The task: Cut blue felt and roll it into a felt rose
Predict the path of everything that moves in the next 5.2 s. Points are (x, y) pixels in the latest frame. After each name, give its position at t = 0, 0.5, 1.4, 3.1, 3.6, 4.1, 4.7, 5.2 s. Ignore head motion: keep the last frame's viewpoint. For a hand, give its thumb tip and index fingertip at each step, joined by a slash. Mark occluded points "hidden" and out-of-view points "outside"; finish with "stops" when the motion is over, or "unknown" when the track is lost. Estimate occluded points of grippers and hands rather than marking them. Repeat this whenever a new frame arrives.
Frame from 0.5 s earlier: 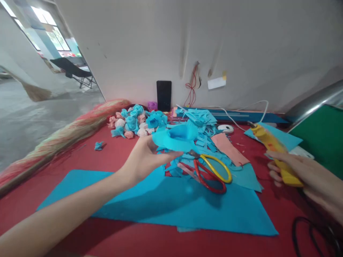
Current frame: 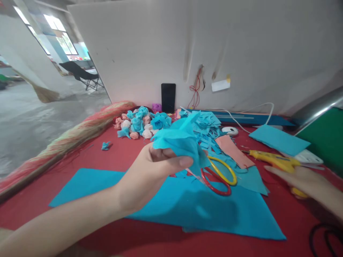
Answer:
blue felt rose: (181, 141) (175, 145) (175, 149) (189, 146) (213, 195) (203, 203) (186, 164) (190, 149)
yellow glue gun: (278, 158) (275, 162) (279, 172) stops
left hand: (194, 158)/(167, 169) (194, 157)/(188, 159) (199, 162)/(203, 171) (203, 170)/(206, 160) (202, 211)/(234, 195) unknown

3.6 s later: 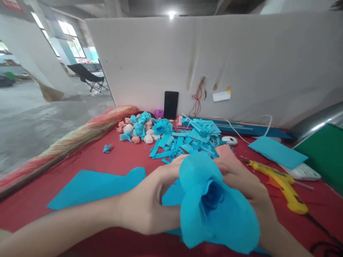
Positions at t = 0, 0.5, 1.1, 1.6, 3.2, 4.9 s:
blue felt rose: (213, 203) (204, 210) (188, 173) (193, 159) (190, 172) (189, 209)
left hand: (203, 218)/(232, 204) (195, 197)/(231, 201) (188, 196)/(189, 175) (171, 173)/(181, 172) (160, 154)/(178, 136) (197, 182)/(218, 194)
right hand: (211, 184)/(197, 185) (215, 187)/(205, 179) (229, 194)/(214, 179) (216, 196)/(201, 180) (207, 176)/(203, 183) (205, 189)/(190, 192)

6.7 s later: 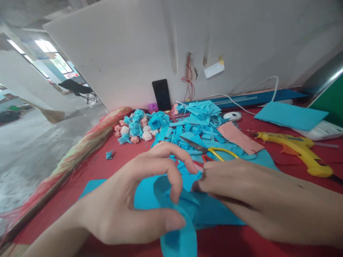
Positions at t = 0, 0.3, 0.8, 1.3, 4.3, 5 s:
blue felt rose: (178, 207) (178, 191) (174, 162) (179, 148) (194, 168) (201, 163)
left hand: (188, 227)/(171, 212) (192, 227)/(174, 191) (160, 162)/(152, 167) (171, 169)/(169, 151) unknown

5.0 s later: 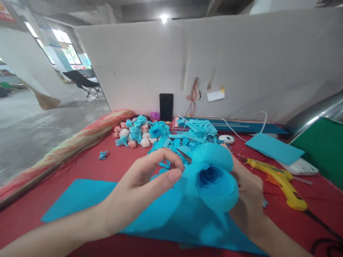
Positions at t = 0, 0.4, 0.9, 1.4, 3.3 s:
blue felt rose: (202, 179) (208, 177) (208, 167) (199, 163) (197, 199)
left hand: (176, 170)/(179, 182) (179, 161)/(178, 171) (197, 190)/(204, 204) (202, 194)/(208, 189) (186, 177)/(178, 183)

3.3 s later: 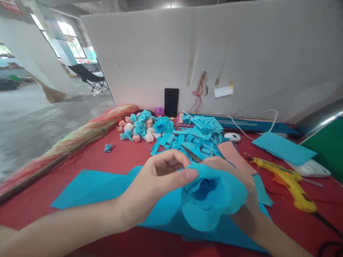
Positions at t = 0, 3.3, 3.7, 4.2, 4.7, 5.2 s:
blue felt rose: (210, 193) (224, 181) (219, 177) (216, 174) (218, 172) (217, 161)
left hand: (198, 170)/(189, 177) (212, 218)/(200, 222) (189, 157)/(198, 166) (200, 164)/(195, 168) (194, 161)/(188, 173) (207, 178)/(203, 175)

